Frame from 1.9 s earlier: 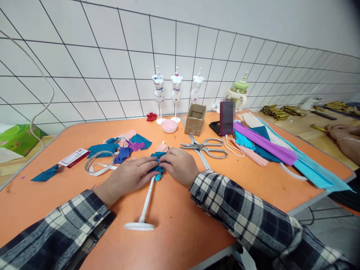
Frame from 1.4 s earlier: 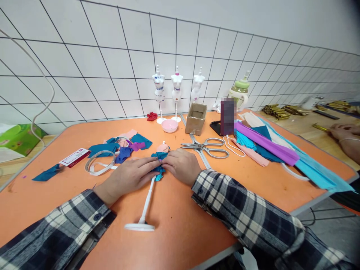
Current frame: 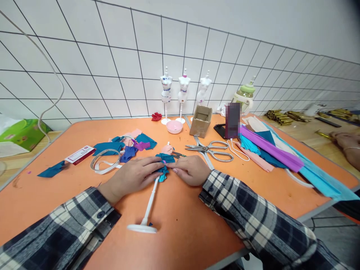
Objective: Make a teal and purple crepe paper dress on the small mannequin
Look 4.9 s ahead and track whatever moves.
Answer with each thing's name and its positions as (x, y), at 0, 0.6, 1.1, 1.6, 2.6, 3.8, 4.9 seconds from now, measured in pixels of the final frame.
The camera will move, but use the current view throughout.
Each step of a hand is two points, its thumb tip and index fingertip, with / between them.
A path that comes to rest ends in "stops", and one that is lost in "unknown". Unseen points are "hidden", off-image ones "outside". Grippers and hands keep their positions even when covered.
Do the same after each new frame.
small mannequin in teal and purple paper dress: (161, 175) (162, 174) (162, 174) (161, 174) (158, 174) (164, 170) (172, 174)
right hand: (174, 169)/(166, 166) (167, 162)/(167, 156) (169, 162)/(163, 161) (166, 169)/(162, 165) (170, 176)/(164, 172) (170, 167)/(171, 166) (171, 160)/(172, 155)

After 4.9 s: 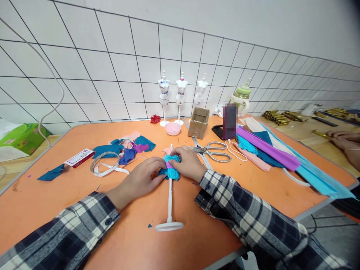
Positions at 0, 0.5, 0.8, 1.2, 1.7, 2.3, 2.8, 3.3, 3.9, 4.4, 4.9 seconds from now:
small mannequin in teal and purple paper dress: (171, 175) (172, 175) (172, 175) (173, 175) (173, 177) (177, 181) (172, 174) stops
left hand: (164, 174)/(167, 171) (165, 172)/(168, 168) (166, 172)/(168, 170) (166, 173)/(170, 170) (159, 166)/(165, 160) (169, 184)/(168, 176) (162, 173)/(163, 166) (167, 176)/(167, 167) (168, 176)/(170, 164) (161, 167)/(166, 156) (165, 166)/(166, 158)
right hand: (170, 161)/(171, 157) (171, 159)/(171, 157) (171, 160)/(169, 154) (170, 162)/(172, 158) (170, 167)/(169, 168) (173, 172)/(171, 172) (170, 179)/(166, 166) (168, 174)/(167, 164) (170, 168)/(170, 166) (176, 159)/(171, 149) (180, 163)/(170, 164)

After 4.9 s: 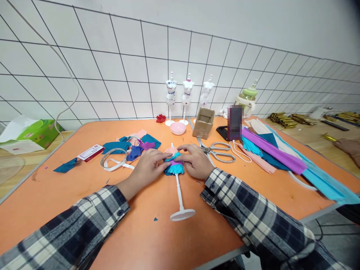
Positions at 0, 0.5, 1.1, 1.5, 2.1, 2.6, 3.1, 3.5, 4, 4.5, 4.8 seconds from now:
left hand: (170, 163)/(172, 156) (164, 162)/(171, 160) (168, 163)/(170, 161) (168, 171)/(172, 168) (167, 172)/(175, 169) (168, 172)/(175, 170) (168, 173)/(174, 171) (168, 174)/(174, 164) (170, 179)/(175, 168) (154, 151)/(153, 138) (143, 157)/(147, 150)
right hand: (185, 161)/(175, 161) (184, 160)/(172, 153) (178, 161)/(178, 159) (178, 161)/(175, 156) (179, 158)/(176, 157) (177, 159)/(177, 158) (174, 161)/(176, 162) (176, 169)/(178, 168) (182, 166)/(174, 164) (177, 165)/(175, 150) (174, 159)/(173, 142)

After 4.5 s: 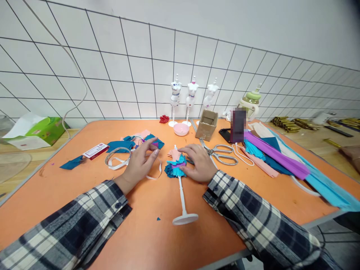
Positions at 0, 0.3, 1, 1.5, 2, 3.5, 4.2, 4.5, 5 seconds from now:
thin roll of white double-sided tape: (119, 157) (117, 157) (124, 146) (151, 157) (161, 166) (163, 164) (163, 164) (163, 164) (158, 167)
left hand: (158, 151)/(157, 138) (147, 156)/(151, 150) (132, 152)/(134, 149) (158, 170)/(162, 161) (164, 178)/(171, 167) (165, 178)/(172, 175) (161, 174)/(164, 173) (161, 174)/(165, 173) (162, 178)/(163, 180)
right hand: (180, 166)/(178, 151) (178, 160)/(177, 142) (189, 154)/(185, 143) (169, 169)/(165, 159) (165, 174)/(165, 169) (172, 169)/(172, 173) (181, 159)/(175, 159) (167, 179)/(164, 163) (168, 179)/(163, 180)

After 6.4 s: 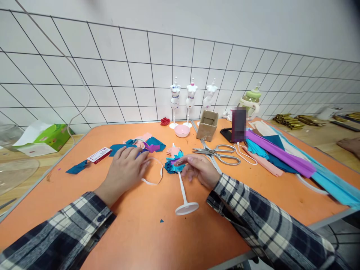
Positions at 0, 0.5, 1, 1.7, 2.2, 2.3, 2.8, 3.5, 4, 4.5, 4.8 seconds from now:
left hand: (149, 162)/(149, 156) (165, 171)/(166, 169) (165, 174)/(165, 176) (167, 174)/(167, 178) (169, 177)/(169, 179) (169, 177)/(169, 180) (166, 172)/(164, 154) (170, 159)/(173, 156) (167, 160)/(171, 153) (170, 164)/(173, 158) (171, 167)/(174, 162)
right hand: (185, 159)/(178, 163) (176, 181)/(162, 169) (171, 178)/(162, 175) (173, 175)/(169, 170) (170, 176)/(170, 166) (170, 177)/(170, 163) (175, 166)/(175, 167) (180, 165)/(176, 164) stops

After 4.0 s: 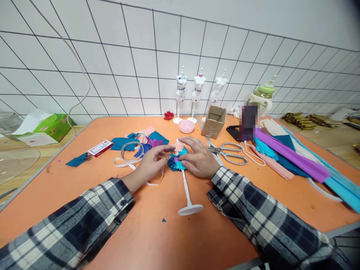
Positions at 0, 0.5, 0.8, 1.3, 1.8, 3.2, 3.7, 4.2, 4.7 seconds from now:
left hand: (171, 157)/(175, 150) (173, 160)/(177, 154) (175, 164)/(178, 159) (175, 168)/(178, 162) (174, 167)/(177, 163) (170, 158)/(172, 150) (170, 158)/(170, 159) (174, 159)/(175, 160) (176, 167)/(174, 164)
right hand: (182, 162)/(179, 160) (183, 161)/(180, 159) (183, 163)/(181, 161) (186, 163)/(181, 160) (184, 162)/(179, 152) (185, 163)/(182, 161) (182, 164)/(180, 159) (179, 163)/(179, 156) (182, 164)/(177, 161)

